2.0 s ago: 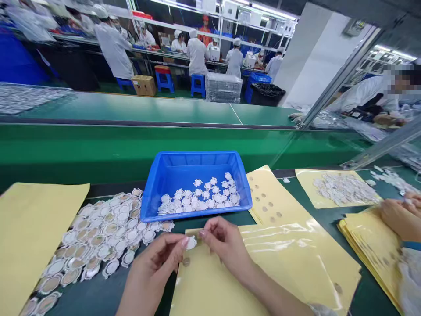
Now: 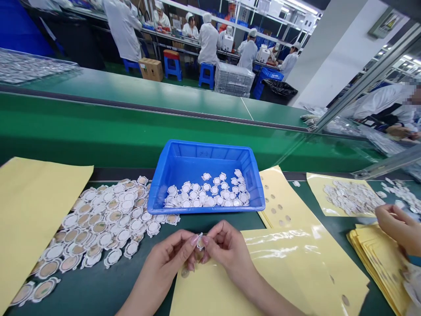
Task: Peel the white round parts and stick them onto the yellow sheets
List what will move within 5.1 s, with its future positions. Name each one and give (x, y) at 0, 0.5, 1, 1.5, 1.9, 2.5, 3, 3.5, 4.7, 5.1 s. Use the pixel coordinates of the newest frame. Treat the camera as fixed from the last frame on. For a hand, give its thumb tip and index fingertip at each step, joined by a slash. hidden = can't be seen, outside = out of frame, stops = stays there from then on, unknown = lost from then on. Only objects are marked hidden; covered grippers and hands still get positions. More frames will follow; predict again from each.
small round tan sticker: (185, 273) (185, 273) (185, 273) (185, 273) (185, 273) (189, 256) (192, 259) (197, 260) (203, 242) (203, 240)
left hand: (202, 238)/(202, 254) (201, 237)/(202, 252) (202, 238)/(202, 254) (129, 220)/(125, 226) (186, 278)/(195, 240) (194, 258)/(198, 246) (193, 263)/(194, 246) (187, 184)/(187, 186) (206, 250)/(205, 232) (205, 249)/(204, 229)
right hand: (202, 236)/(209, 243) (202, 236)/(209, 244) (197, 243)/(205, 234) (205, 231)/(201, 239) (204, 232)/(203, 237) (195, 257)/(195, 254) (195, 257)/(196, 257) (194, 260)/(199, 258) (205, 236)/(209, 240) (205, 235)/(209, 239)

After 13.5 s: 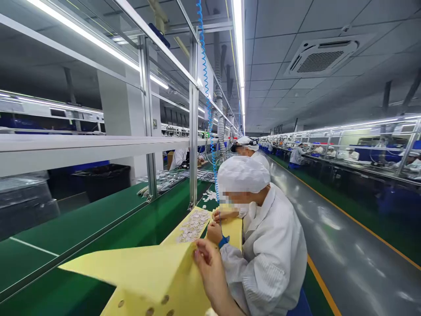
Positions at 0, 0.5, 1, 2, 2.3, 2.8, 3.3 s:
yellow sheet with rows of round stickers: (148, 272) outside hidden hidden hidden hidden hidden
right hand: (191, 250)/(186, 248) (185, 285)/(181, 276) unknown

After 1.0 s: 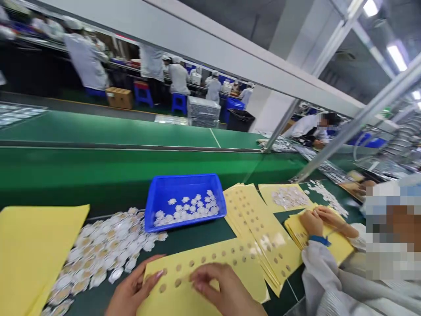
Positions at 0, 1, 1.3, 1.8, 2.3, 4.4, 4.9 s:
yellow sheet with rows of round stickers: (201, 281) (199, 254) (202, 255) (206, 251) (210, 209) stops
small round tan sticker: hidden hidden hidden hidden (173, 258) (198, 192) (204, 190)
left hand: (159, 272)/(162, 262) (172, 267)/(173, 278) (173, 267)/(174, 277) (175, 262)/(175, 273) (168, 258)/(161, 267) unknown
right hand: (194, 287)/(189, 284) (171, 260)/(167, 262) (171, 260)/(169, 267) (175, 256)/(173, 262) (178, 250)/(177, 257) (201, 184)/(203, 197) (206, 184)/(205, 196)

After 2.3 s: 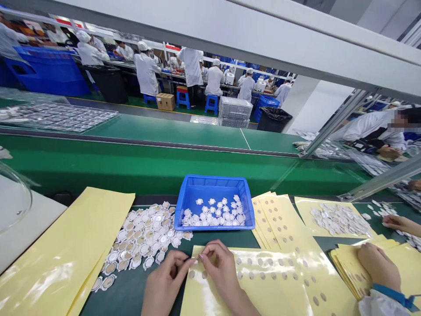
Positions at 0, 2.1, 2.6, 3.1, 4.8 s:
small round tan sticker: (197, 259) (228, 202) (236, 201) (226, 202) (224, 200)
right hand: (202, 252)/(201, 259) (233, 194)/(233, 207) (239, 194)/(236, 208) (231, 193)/(229, 208) (227, 190)/(228, 206)

